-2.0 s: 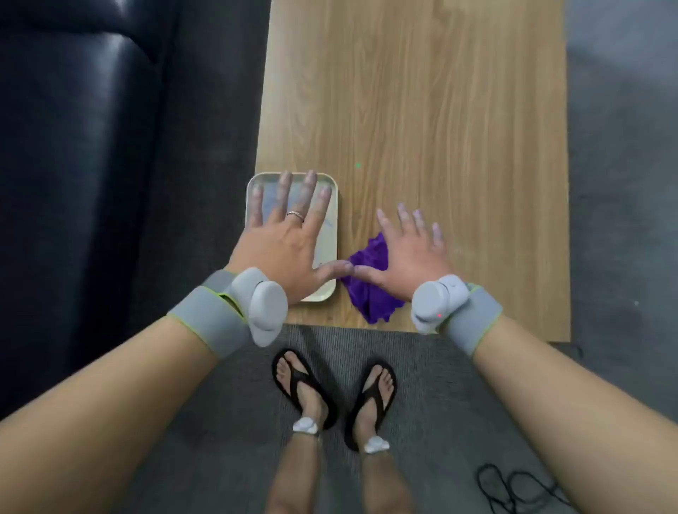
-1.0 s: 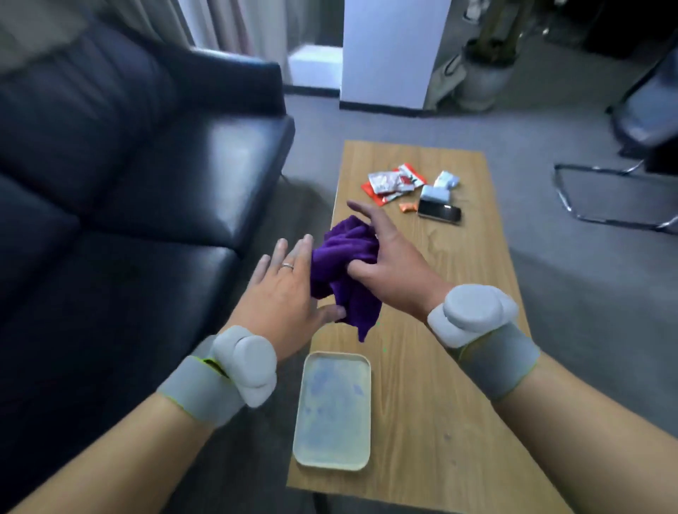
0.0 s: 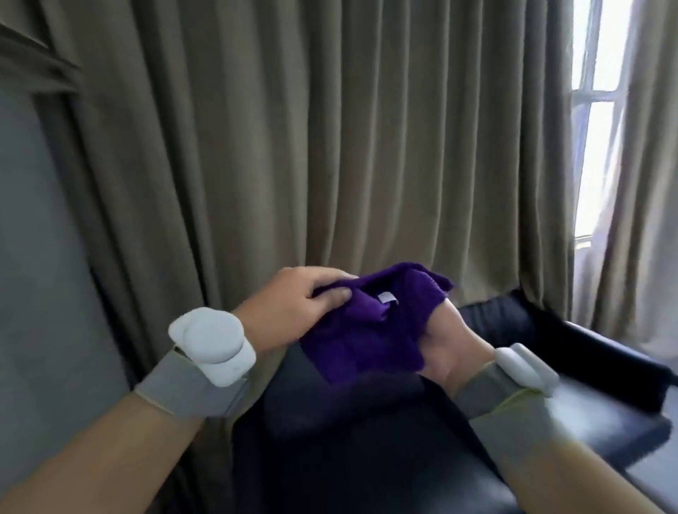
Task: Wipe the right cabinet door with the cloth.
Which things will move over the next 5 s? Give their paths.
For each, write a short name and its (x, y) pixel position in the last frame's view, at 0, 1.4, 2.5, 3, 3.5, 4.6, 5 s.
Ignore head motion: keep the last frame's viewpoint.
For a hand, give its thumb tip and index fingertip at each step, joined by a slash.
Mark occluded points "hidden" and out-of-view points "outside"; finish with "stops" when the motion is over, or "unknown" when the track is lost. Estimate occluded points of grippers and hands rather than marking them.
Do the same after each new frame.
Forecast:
purple cloth: (373, 322) outside outside outside outside outside outside
left hand: (354, 294)/(370, 280) outside outside outside outside outside outside
right hand: (370, 294)/(352, 285) outside outside outside outside outside outside

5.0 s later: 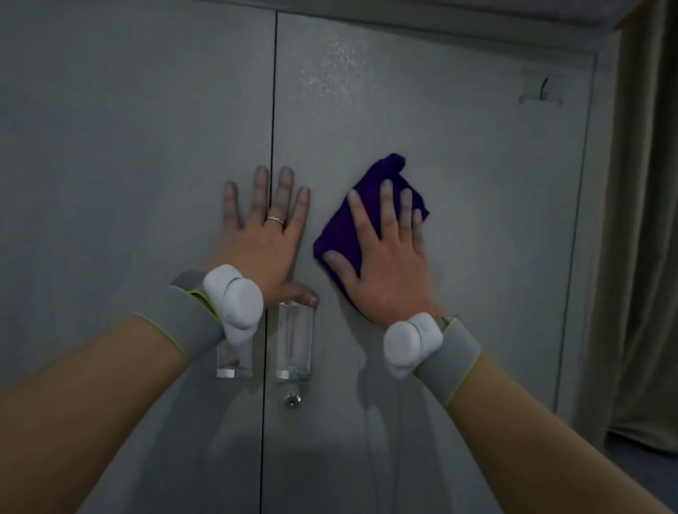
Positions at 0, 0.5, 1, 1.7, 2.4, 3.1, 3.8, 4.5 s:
purple cloth: (369, 220) (491, 253) (348, 262) (441, 284) (477, 326) (378, 329) (367, 358) (459, 393)
left hand: (324, 295)/(299, 181) (320, 317)/(293, 208) (319, 318)/(294, 208) (309, 351)/(306, 241) (318, 364)/(306, 255) (319, 365)/(307, 260) (311, 404)/(317, 296) (304, 447)/(322, 334)
right hand: (330, 252)/(356, 194) (456, 261)/(505, 211) (317, 287)/(341, 235) (409, 290)/(451, 252) (442, 331)/(494, 285) (346, 352)/(375, 297) (329, 383)/(365, 332) (421, 402)/(467, 360)

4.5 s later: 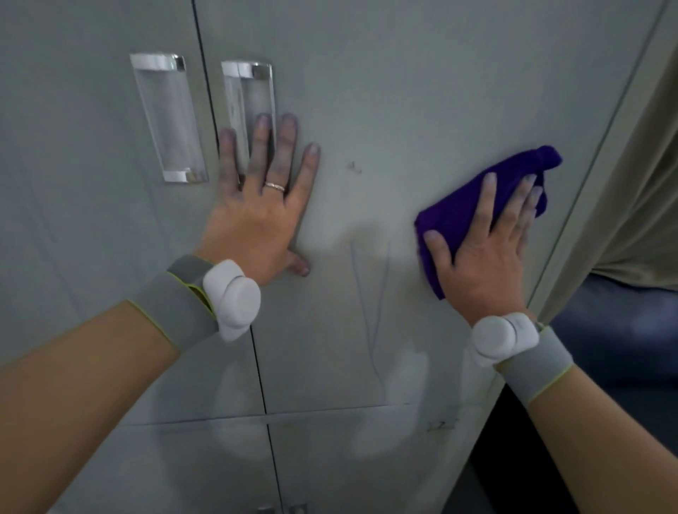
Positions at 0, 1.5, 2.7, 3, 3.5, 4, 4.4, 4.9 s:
purple cloth: (477, 212) (359, 303) (416, 364) (444, 373) (397, 385) (428, 389) (366, 383) (422, 284)
left hand: (296, 273)/(306, 141) (303, 317)/(323, 219) (319, 388)/(337, 313) (314, 398)/(337, 333) (313, 397)/(335, 333) (313, 396)/(336, 335) (302, 401)/(328, 341) (324, 320)/(340, 234)
right hand: (429, 225)/(495, 173) (323, 332)/(351, 285) (381, 376)/(420, 344) (405, 378)/(453, 353) (367, 404)/(394, 373) (392, 404)/(425, 371) (337, 406)/(356, 366) (377, 293)/(433, 241)

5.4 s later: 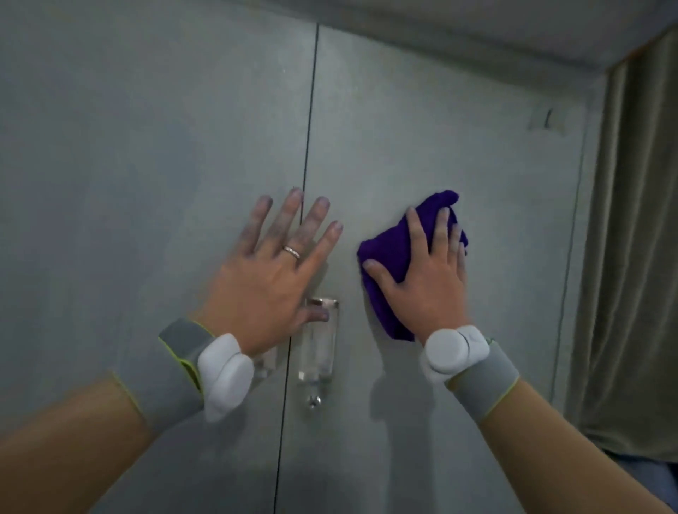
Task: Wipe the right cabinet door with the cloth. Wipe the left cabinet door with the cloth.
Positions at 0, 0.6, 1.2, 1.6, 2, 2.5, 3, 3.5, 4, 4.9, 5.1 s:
purple cloth: (409, 259) (373, 178) (362, 178) (356, 175) (177, 142) outside (161, 170) outside (172, 248) outside (112, 314)
left hand: (322, 307)/(330, 215) (361, 222)/(347, 177) (426, 171)/(371, 131) (408, 178)/(363, 127) (228, 145)/(179, 76) (60, 134)/outside (219, 155)/(175, 113) (34, 215)/outside (236, 255)/(190, 202) (64, 293)/(3, 242) (177, 317)/(126, 268)
right hand: (368, 254)/(417, 203) (374, 189)/(386, 115) (434, 225)/(424, 155) (444, 212)/(449, 156) (251, 223)/(288, 130) (193, 240)/(240, 144) (284, 213)/(314, 159) (217, 221)/(256, 165) (256, 293)/(294, 209) (232, 296)/(270, 231) (249, 334)/(290, 253)

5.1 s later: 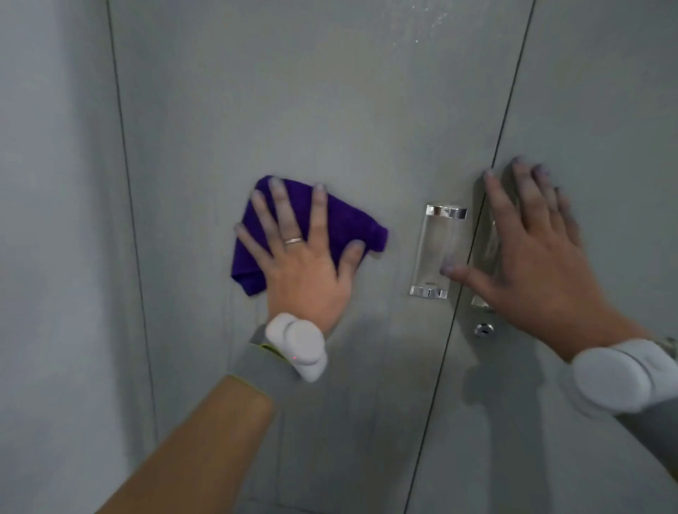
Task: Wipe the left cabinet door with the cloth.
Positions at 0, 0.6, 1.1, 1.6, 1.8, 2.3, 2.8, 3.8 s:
purple cloth: (302, 231) (260, 260) (243, 272) (359, 307) (293, 312) (248, 333) (377, 359) (354, 407)
left hand: (358, 239)/(312, 186) (311, 276)/(277, 220) (287, 262)/(254, 222) (412, 324)/(386, 270) (340, 325)/(313, 276) (294, 337)/(260, 297) (419, 381)/(401, 329) (401, 434)/(379, 383)
right hand: (438, 263)/(491, 173) (369, 284)/(421, 183) (390, 273)/(430, 195) (399, 307)/(443, 223) (383, 316)/(429, 236) (385, 322)/(430, 252) (428, 390)/(475, 317) (424, 442)/(452, 360)

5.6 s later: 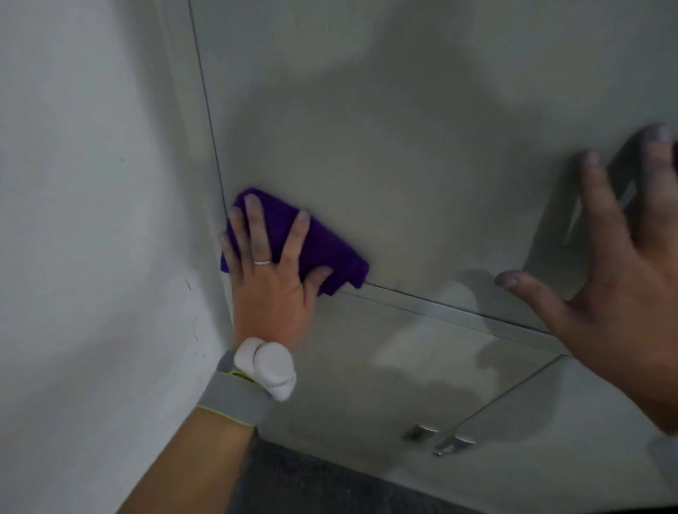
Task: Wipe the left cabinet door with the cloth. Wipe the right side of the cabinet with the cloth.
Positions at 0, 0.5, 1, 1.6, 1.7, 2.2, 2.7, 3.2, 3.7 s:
purple cloth: (288, 244) (456, 304) (289, 270) (408, 182) (488, 95) hidden hidden hidden hidden
left hand: (330, 257)/(299, 207) (490, 339)/(495, 288) (330, 288)/(305, 239) (475, 208)/(449, 122) (571, 134)/(554, 21) unknown

